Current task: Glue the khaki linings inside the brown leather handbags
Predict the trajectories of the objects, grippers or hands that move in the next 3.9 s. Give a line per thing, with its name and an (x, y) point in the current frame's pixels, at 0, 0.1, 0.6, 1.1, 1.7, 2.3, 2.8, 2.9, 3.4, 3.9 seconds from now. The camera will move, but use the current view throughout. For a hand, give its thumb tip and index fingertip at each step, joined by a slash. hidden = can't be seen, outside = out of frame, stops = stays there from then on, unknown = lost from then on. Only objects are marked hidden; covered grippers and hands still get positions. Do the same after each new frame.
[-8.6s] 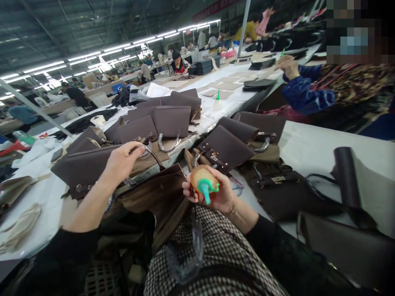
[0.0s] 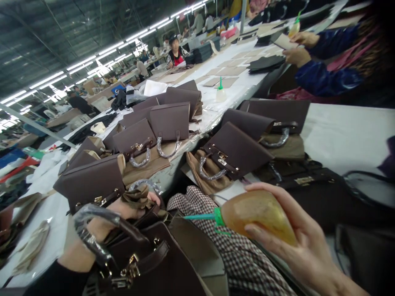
amber glue bottle with green nozzle: (254, 215) (261, 212) (238, 196) (239, 203) (248, 227) (250, 224) (249, 236) (250, 230) (255, 219) (231, 213)
brown leather handbag with khaki lining: (154, 263) (161, 263) (180, 249) (180, 250) (182, 251) (180, 256) (178, 265) (178, 266) (169, 251) (170, 248)
left hand: (153, 209)/(153, 206) (160, 211)/(163, 204) (181, 200)/(184, 193) (181, 199)/(185, 194) (183, 200)/(186, 193) (179, 206)/(181, 199) (175, 207)/(182, 202) (173, 209)/(178, 203) (166, 246)/(170, 236) (166, 253)/(167, 247)
right hand: (244, 218)/(251, 192) (250, 214)/(255, 193) (233, 203)/(236, 184) (233, 211)/(233, 192) (241, 236)/(238, 214) (245, 233)/(246, 210) (243, 242)/(241, 223) (245, 235)/(244, 219) (249, 223)/(252, 206) (224, 220)/(228, 201)

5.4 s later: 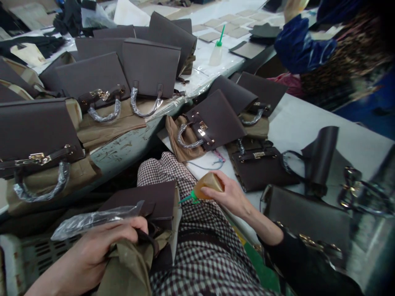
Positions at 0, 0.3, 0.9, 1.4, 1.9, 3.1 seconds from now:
amber glue bottle with green nozzle: (207, 186) (206, 194) (209, 197) (210, 202) (212, 195) (217, 225)
left hand: (129, 255)/(134, 250) (121, 287)/(129, 278) (123, 283)/(136, 274) (130, 282)/(137, 275) (129, 279)/(133, 277) (130, 269)/(133, 271)
right hand: (203, 189)/(206, 179) (202, 198)/(205, 186) (205, 196)/(206, 192) (204, 200)/(206, 197) (206, 193)/(210, 191) (213, 221)/(207, 217)

